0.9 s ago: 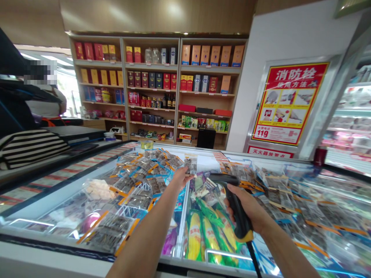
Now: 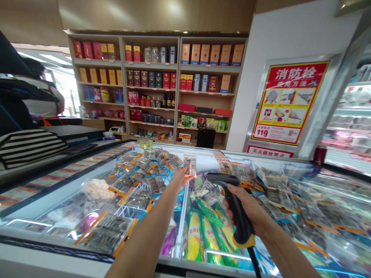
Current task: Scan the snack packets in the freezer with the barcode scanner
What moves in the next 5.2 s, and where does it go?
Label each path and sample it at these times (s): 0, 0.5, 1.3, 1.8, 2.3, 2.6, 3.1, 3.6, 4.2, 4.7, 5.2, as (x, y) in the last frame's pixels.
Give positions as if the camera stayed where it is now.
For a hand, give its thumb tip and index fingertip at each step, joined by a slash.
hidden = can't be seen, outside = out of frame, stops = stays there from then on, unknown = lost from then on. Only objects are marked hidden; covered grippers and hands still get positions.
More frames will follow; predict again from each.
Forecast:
black and yellow barcode scanner: (235, 203) (235, 207) (307, 194) (308, 200) (245, 186) (236, 191) (231, 200) (231, 201) (252, 192) (299, 189) (274, 183)
small clear snack packet with orange edges: (190, 166) hidden hidden (237, 171) hidden hidden hidden hidden hidden hidden hidden
clear snack packet with blue edges: hidden hidden hidden hidden (155, 185) (179, 183) (188, 168) (188, 167) (198, 173) (247, 193) (250, 195)
right hand: (227, 186)/(224, 195) (227, 188)/(223, 197) (299, 180)/(298, 185) (299, 186)/(300, 191) (238, 173)/(239, 181) (229, 177)/(229, 185) (223, 184)/(223, 195) (223, 185)/(222, 197) (246, 177)/(243, 185) (294, 174)/(287, 179) (267, 170)/(261, 174)

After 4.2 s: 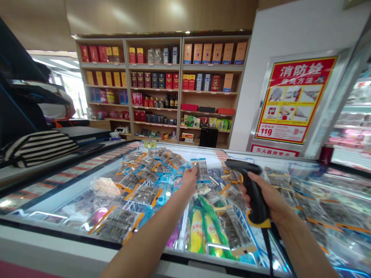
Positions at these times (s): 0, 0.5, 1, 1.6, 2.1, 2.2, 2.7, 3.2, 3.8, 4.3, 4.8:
black and yellow barcode scanner: (252, 188) (299, 186) (274, 180) (236, 183) (239, 185) (240, 184) (243, 184) (244, 184) (233, 196) (255, 184) (289, 186)
clear snack packet with blue edges: (201, 171) (249, 190) (251, 193) hidden hidden hidden hidden hidden hidden hidden hidden
clear snack packet with orange edges: (117, 224) (117, 224) (117, 224) (150, 215) (177, 185) (178, 183) (200, 183) (211, 180) (195, 162) (201, 165) (229, 177)
left hand: (198, 168)/(199, 170) (241, 186)/(234, 176) (257, 202)/(238, 186) (171, 202)/(167, 187) (181, 178)/(179, 176) (179, 185)/(176, 183) (198, 177)/(206, 178) (206, 181)/(202, 175) (193, 164)/(191, 160) (198, 167)/(198, 163) (222, 175)/(219, 171)
right hand: (246, 175)/(243, 183) (293, 172)/(287, 177) (267, 168)/(261, 172) (230, 171)/(229, 178) (232, 173)/(232, 181) (233, 173)/(234, 180) (236, 173)/(234, 178) (238, 172)/(236, 178) (225, 180)/(224, 187) (248, 172)/(247, 178) (282, 174)/(283, 178)

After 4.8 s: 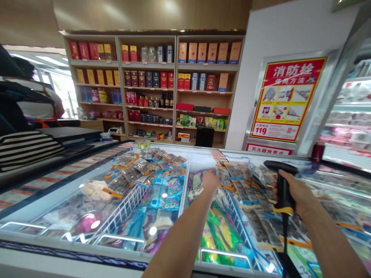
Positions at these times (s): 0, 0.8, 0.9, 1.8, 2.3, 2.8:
black and yellow barcode scanner: (283, 185) (244, 176) (234, 176) (234, 193) (227, 196) (231, 199)
clear snack packet with orange edges: hidden (183, 179) (181, 179) (191, 178) (178, 164) (177, 164)
left hand: (217, 176)/(214, 171) (186, 177)/(185, 174) (186, 177)/(180, 172) (189, 177)/(183, 175) (178, 167)/(178, 165) (176, 166)/(175, 163)
right hand: (275, 174)/(277, 178) (239, 165)/(238, 171) (230, 165)/(229, 171) (227, 178)/(226, 188) (220, 181)/(220, 190) (223, 182)/(223, 192)

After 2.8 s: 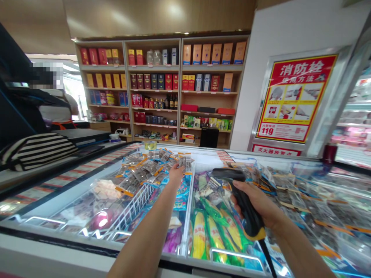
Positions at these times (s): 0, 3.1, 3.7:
black and yellow barcode scanner: (242, 199) (264, 188) (258, 189)
small clear packet of dark snacks: hidden (152, 173) (179, 185)
left hand: (184, 167)/(183, 163) (161, 177)/(160, 175) (175, 188)/(174, 181)
right hand: (233, 183)/(233, 193) (256, 177)/(256, 181) (250, 177)/(252, 185)

